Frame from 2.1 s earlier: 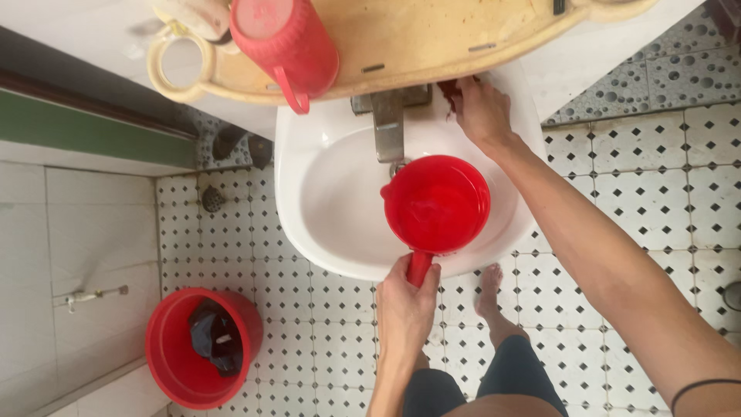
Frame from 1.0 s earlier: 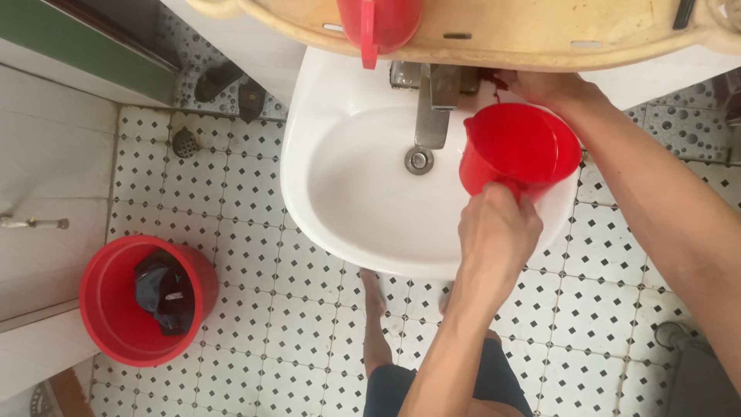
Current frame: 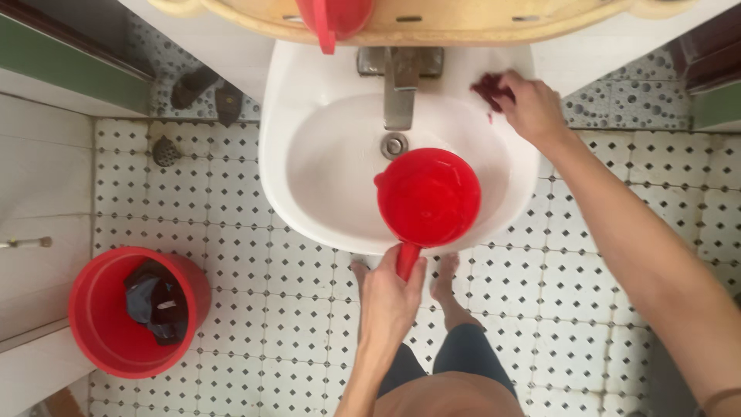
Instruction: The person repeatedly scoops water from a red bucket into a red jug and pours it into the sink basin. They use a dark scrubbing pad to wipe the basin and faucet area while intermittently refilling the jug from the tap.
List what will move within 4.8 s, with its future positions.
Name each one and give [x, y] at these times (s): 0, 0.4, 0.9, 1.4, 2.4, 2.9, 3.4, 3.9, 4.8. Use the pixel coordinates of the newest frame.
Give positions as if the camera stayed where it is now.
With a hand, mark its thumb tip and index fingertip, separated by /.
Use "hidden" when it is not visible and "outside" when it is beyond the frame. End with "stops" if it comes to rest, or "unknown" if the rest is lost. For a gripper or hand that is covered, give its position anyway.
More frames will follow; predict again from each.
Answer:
red plastic water scoop with handle: [428, 198] [441, 209] [456, 218] [461, 213] [436, 204] [386, 195] [370, 212] [356, 218] [346, 244]
dark red scrubbing pad: [491, 89] [512, 109] [518, 165] [515, 154] [503, 170] [481, 209] [487, 210] [419, 233] [396, 222]
left hand: [422, 257]/[410, 245] [428, 268]/[415, 255] [436, 274]/[423, 260] [437, 273]/[426, 260] [412, 255]/[399, 245] [376, 256]/[370, 252] [364, 271]/[360, 266] [352, 285]/[345, 277] [333, 295]/[324, 282]
right hand: [501, 102]/[506, 92] [523, 128]/[527, 120] [528, 165]/[529, 154] [518, 176]/[521, 167] [501, 198]/[506, 191] [488, 211]/[491, 206] [477, 221]/[482, 217] [432, 250]/[436, 242] [393, 222]/[392, 215]

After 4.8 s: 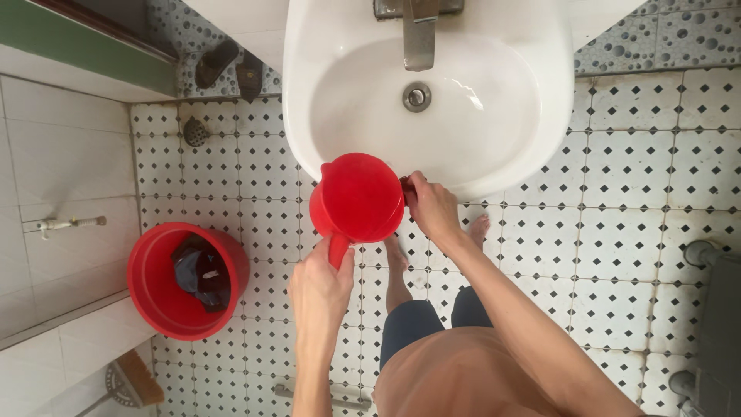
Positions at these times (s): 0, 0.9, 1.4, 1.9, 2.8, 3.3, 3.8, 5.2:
red plastic water scoop with handle: [359, 199] [289, 189] [279, 214] [278, 219] [278, 216] [278, 212] [300, 204] [293, 202]
dark red scrubbing pad: [408, 185] [379, 180] [373, 169] [348, 151] [351, 152] [340, 147] [324, 142] [324, 124]
left hand: [348, 248]/[338, 237] [299, 249]/[297, 241] [294, 271]/[291, 262] [298, 274]/[292, 266] [294, 274]/[289, 263] [295, 268]/[296, 258] [321, 264]/[310, 252] [310, 264]/[303, 254]
right hand: [405, 184]/[404, 178] [395, 197]/[390, 187] [367, 176]/[365, 161] [361, 162]/[365, 150] [344, 155]/[349, 146] [344, 155]/[352, 147] [323, 169]/[337, 158] [325, 134]/[334, 129]

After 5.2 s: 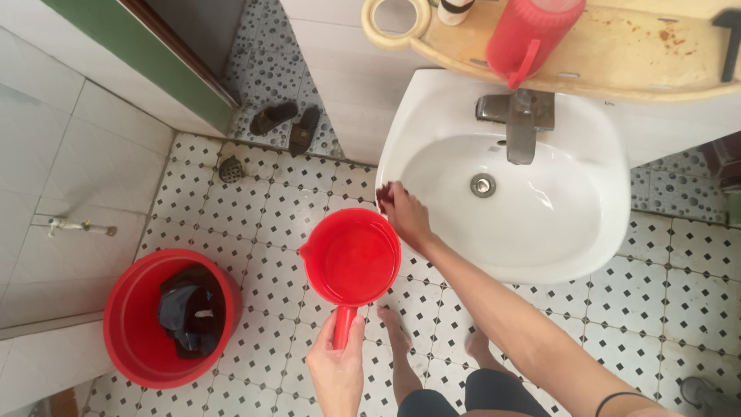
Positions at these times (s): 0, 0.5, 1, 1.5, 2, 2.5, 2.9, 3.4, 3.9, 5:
red plastic water scoop with handle: [352, 257] [352, 252] [354, 224] [363, 225] [360, 221] [336, 207] [302, 173] [320, 111] [344, 74] [328, 151]
dark red scrubbing pad: [384, 196] [383, 200] [387, 188] [392, 176] [397, 164] [413, 148] [399, 112] [407, 91] hidden [415, 130]
left hand: [358, 322]/[346, 310] [358, 316]/[349, 304] [353, 281]/[346, 272] [364, 283]/[353, 274] [361, 279]/[350, 269] [340, 267]/[331, 258] [301, 218]/[294, 209] [323, 145]/[320, 142] [345, 105]/[343, 99] [315, 203]/[308, 197]
right hand: [383, 204]/[391, 202] [375, 211]/[387, 205] [386, 219]/[391, 210] [380, 225]/[389, 216] [393, 168]/[396, 168] [414, 143]/[420, 141] [392, 107]/[395, 99] [405, 85]/[406, 82] [398, 88]/[404, 85] [422, 131]/[427, 126]

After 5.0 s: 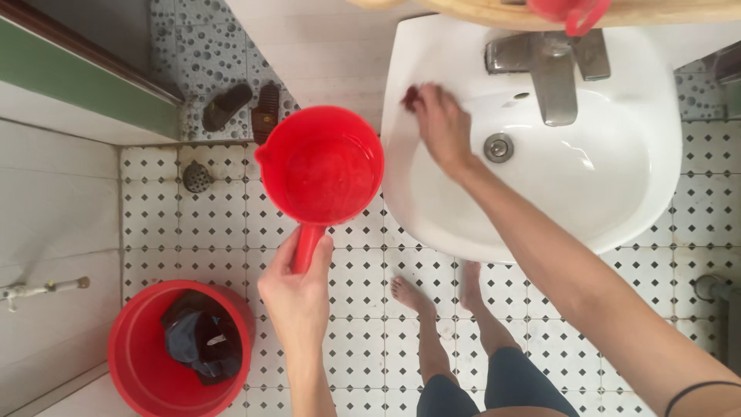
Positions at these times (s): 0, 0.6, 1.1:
red plastic water scoop with handle: [321, 164] [352, 211] [388, 198]
dark red scrubbing pad: [413, 98] [422, 74] [484, 110]
left hand: [324, 240]/[310, 229] [356, 291]/[336, 275] [389, 274]/[370, 258]
right hand: [421, 98]/[427, 90] [424, 89]/[431, 83] [501, 96]/[493, 100]

